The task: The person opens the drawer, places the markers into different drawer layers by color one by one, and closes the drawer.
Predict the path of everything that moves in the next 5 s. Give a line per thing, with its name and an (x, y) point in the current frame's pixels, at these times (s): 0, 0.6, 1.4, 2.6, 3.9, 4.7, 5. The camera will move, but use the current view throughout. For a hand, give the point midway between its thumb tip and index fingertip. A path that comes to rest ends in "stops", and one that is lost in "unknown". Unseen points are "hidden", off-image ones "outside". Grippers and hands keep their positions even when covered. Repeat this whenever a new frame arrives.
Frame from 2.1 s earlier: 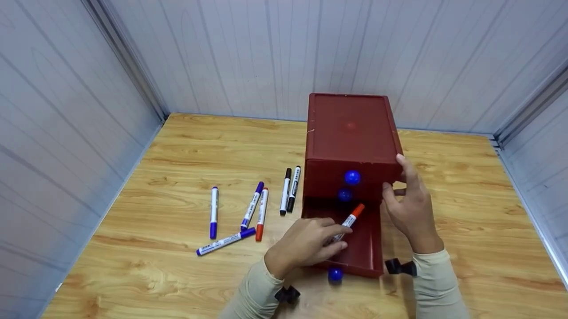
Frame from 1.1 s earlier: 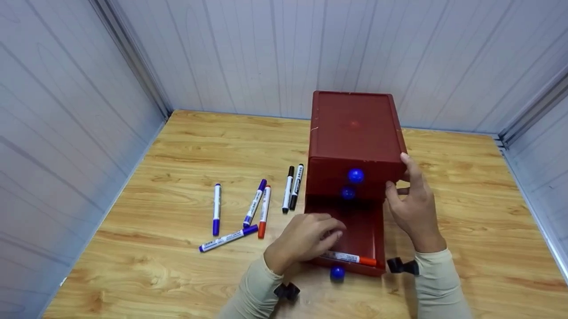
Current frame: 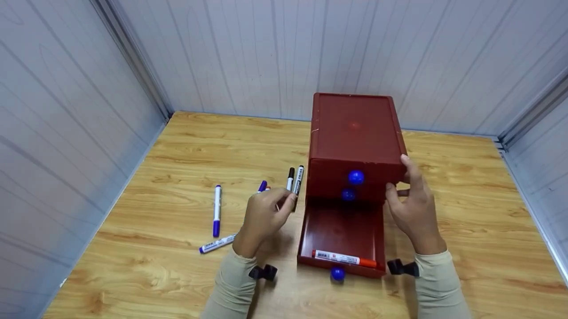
white marker with red cap: (265, 213) (265, 213) (265, 213) (271, 212) (273, 203) (278, 201) (281, 200)
left hand: (290, 197) (273, 191) (266, 203) (272, 205) (269, 192) (278, 199) (280, 201)

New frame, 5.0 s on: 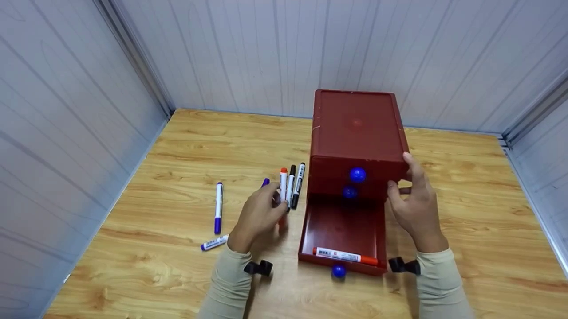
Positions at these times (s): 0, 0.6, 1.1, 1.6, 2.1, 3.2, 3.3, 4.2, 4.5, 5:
white marker with red cap: (282, 198) (289, 195) (292, 197) (303, 199) (322, 207) (337, 223) stops
left hand: (281, 198) (290, 197) (293, 198) (302, 199) (322, 207) (337, 223) (336, 223) stops

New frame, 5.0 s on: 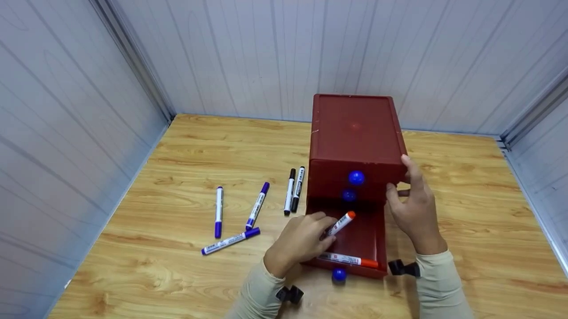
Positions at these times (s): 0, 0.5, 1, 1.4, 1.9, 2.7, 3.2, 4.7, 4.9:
left hand: (333, 229) (329, 227) (329, 224) (334, 227) (336, 235) (340, 250) (341, 257) (347, 270) (349, 272)

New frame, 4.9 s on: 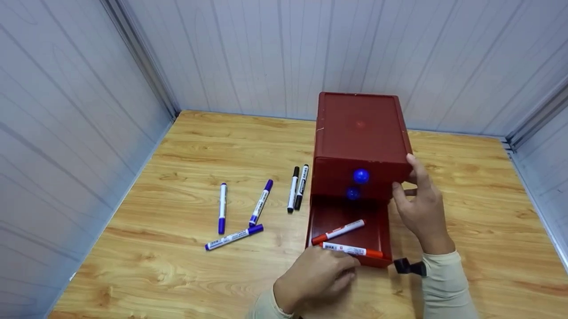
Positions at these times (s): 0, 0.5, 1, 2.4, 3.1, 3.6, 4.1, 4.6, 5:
red plastic drawer with blue knob: (349, 231) (349, 229) (351, 224) (350, 215) (349, 208) (349, 205) stops
left hand: (352, 270) (350, 267) (354, 265) (352, 245) (353, 234) (351, 229) (351, 227) stops

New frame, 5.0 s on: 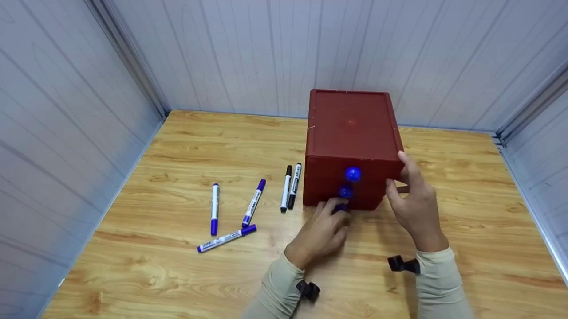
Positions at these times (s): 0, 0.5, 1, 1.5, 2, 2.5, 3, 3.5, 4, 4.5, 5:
red plastic drawer with blue knob: (345, 188) (345, 188) (345, 188) (341, 187) (340, 188) (339, 191) (340, 192) (340, 193) (341, 196) (341, 200) (340, 204)
left hand: (344, 221) (340, 213) (335, 202) (344, 203) (345, 206) (345, 209) (346, 211) (345, 215) (343, 226) (342, 234) (338, 237)

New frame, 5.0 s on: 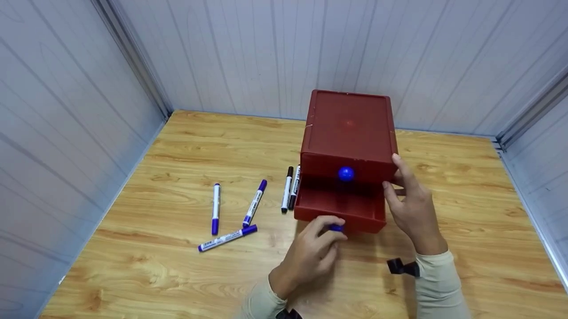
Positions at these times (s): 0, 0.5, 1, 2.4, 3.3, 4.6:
red plastic drawer with blue knob: (341, 205) (341, 211) (341, 214) stops
left hand: (338, 238) (336, 249) (333, 256) (307, 251) (265, 214) (250, 223)

